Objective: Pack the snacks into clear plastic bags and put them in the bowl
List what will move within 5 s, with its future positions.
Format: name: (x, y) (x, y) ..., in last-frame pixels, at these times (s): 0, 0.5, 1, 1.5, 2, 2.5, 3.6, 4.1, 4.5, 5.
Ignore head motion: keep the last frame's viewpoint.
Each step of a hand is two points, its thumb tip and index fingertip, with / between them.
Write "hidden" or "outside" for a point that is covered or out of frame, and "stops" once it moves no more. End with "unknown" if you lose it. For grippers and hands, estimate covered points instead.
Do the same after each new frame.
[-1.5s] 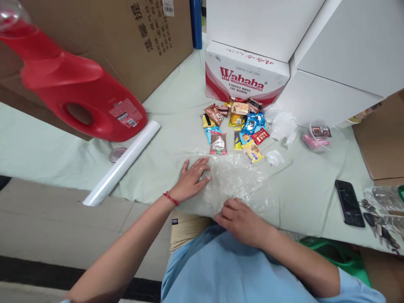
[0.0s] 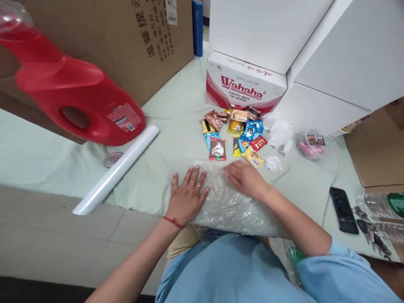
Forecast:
brown snack packet with red ends: (217, 149) (232, 148) stops
light blue snack packet: (210, 138) (210, 138) (211, 140) (256, 133) (250, 145) (253, 146) (264, 126) (268, 127) (272, 128) (263, 137)
light blue snack packet: (244, 143) (244, 143) (244, 143) (244, 143) (250, 148) (255, 152) (264, 133) (268, 133) (273, 133) (263, 142)
right hand: (225, 177)/(219, 172) (241, 149)/(234, 144) (211, 144)/(216, 136) (257, 135)/(256, 131) (254, 149)/(244, 140) (254, 151)/(252, 142) (260, 132)/(259, 126) unknown

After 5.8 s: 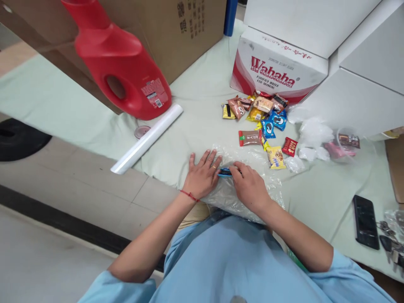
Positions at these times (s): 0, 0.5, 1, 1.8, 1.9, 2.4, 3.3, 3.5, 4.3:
light blue snack packet: (225, 175) (238, 184) (241, 194) (240, 192) (240, 192) (236, 192) (242, 194) (239, 196) (246, 175)
light blue snack packet: (225, 171) (240, 177) (239, 178) (249, 182) (252, 180) (239, 190) (245, 191) (243, 194) (248, 173)
right hand: (237, 177)/(227, 168) (249, 186)/(238, 182) (241, 189)/(236, 170) (252, 192)/(242, 174) (250, 192)/(243, 174) (244, 199)/(236, 179) (251, 199)/(243, 179) (252, 200)/(239, 183) (250, 179)/(250, 161)

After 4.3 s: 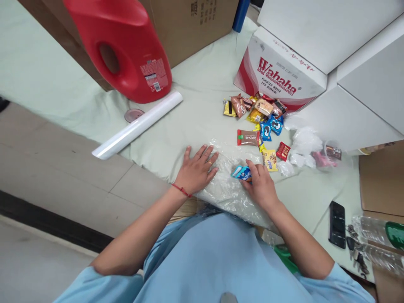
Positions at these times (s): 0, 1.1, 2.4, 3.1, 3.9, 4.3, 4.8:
clear plastic wrap sheet: hidden hidden (238, 178) (236, 176) (233, 167) stops
light blue snack packet: (241, 174) (222, 175) (231, 176) (231, 176) (226, 170) stops
light blue snack packet: (242, 172) (225, 173) (231, 175) (231, 175) (227, 169) stops
right hand: (243, 178)/(246, 160) (222, 186)/(223, 161) (269, 190)/(266, 195) (244, 162)/(234, 156) (226, 174)/(216, 165) (224, 182)/(213, 175) (225, 192)/(219, 177)

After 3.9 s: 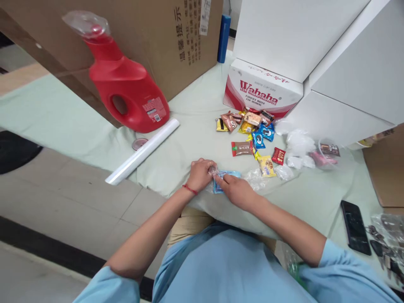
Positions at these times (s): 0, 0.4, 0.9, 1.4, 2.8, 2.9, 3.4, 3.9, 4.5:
clear plastic wrap sheet: (231, 178) (232, 180) (234, 179) (235, 181) (233, 171) (245, 168) (263, 183) (345, 152) (328, 156)
light blue snack packet: (225, 182) (225, 181) (226, 181) (227, 181) (232, 172) (244, 169) (257, 185) (344, 152) (328, 156)
light blue snack packet: (225, 180) (225, 180) (226, 179) (227, 179) (232, 172) (243, 169) (252, 186) (343, 153) (327, 157)
left hand: (214, 172)/(216, 170) (195, 187)/(196, 190) (217, 183)/(214, 186) (229, 196)/(231, 181) (209, 194)/(214, 192) (217, 187)/(217, 181) (253, 186)/(241, 181) (218, 186)/(219, 183) (218, 187)/(222, 184)
right hand: (224, 185)/(214, 178) (224, 193)/(213, 188) (225, 203)/(217, 188) (250, 174)/(250, 169) (236, 178)/(230, 170) (251, 170)/(244, 162) (261, 188)/(254, 180) (355, 148)/(351, 147) (337, 156)/(333, 154)

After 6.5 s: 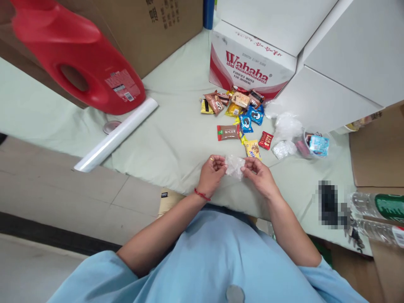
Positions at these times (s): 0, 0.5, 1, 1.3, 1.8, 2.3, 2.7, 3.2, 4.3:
clear plastic wrap sheet: (234, 167) (232, 163) (229, 162) (224, 165) (209, 161) (219, 169) (210, 171) (220, 174) (224, 179)
left hand: (229, 166)/(223, 161) (225, 164)/(222, 162) (222, 163)/(216, 159) (218, 161)/(214, 164) (187, 151)/(184, 153) (189, 146)/(191, 161) (195, 151)/(199, 167) (184, 142)/(194, 150) (202, 169)/(204, 157)
right hand: (243, 167)/(244, 161) (242, 161)/(242, 156) (240, 160)/(241, 158) (237, 156)/(232, 163) (231, 165)/(235, 167) (252, 163)/(253, 165) (209, 161)/(213, 161) (244, 159)/(245, 163) (266, 155)/(264, 156)

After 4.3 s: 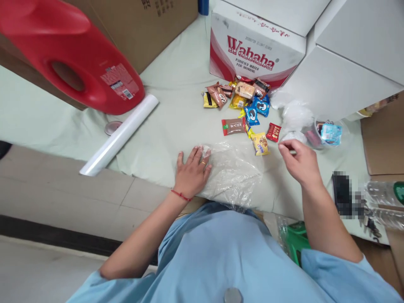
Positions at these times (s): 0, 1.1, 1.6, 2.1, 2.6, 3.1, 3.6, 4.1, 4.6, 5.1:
clear plastic wrap sheet: (232, 174) (226, 169) (227, 168) (225, 168) (222, 169) (224, 165) (226, 166) (228, 167) (226, 166) (224, 168)
yellow snack packet: (260, 144) (260, 144) (259, 142) (246, 162) (224, 163) (264, 152) (226, 160) (226, 160) (226, 160) (221, 153)
small red snack packet: (273, 132) (273, 132) (273, 132) (273, 132) (273, 132) (273, 132) (273, 132) (273, 136) (228, 156) (225, 152)
left hand: (210, 166)/(211, 153) (206, 164)/(202, 146) (204, 162)/(204, 146) (204, 162)/(203, 146) (203, 162)/(202, 147) stops
right hand: (278, 146)/(276, 148) (258, 190)/(256, 172) (258, 150)/(262, 139) (249, 163)/(243, 163) (230, 161)/(234, 148) (264, 158)/(264, 147) (241, 149)/(243, 139) (272, 143)/(275, 131) (227, 167)/(225, 149) (225, 160)/(222, 145)

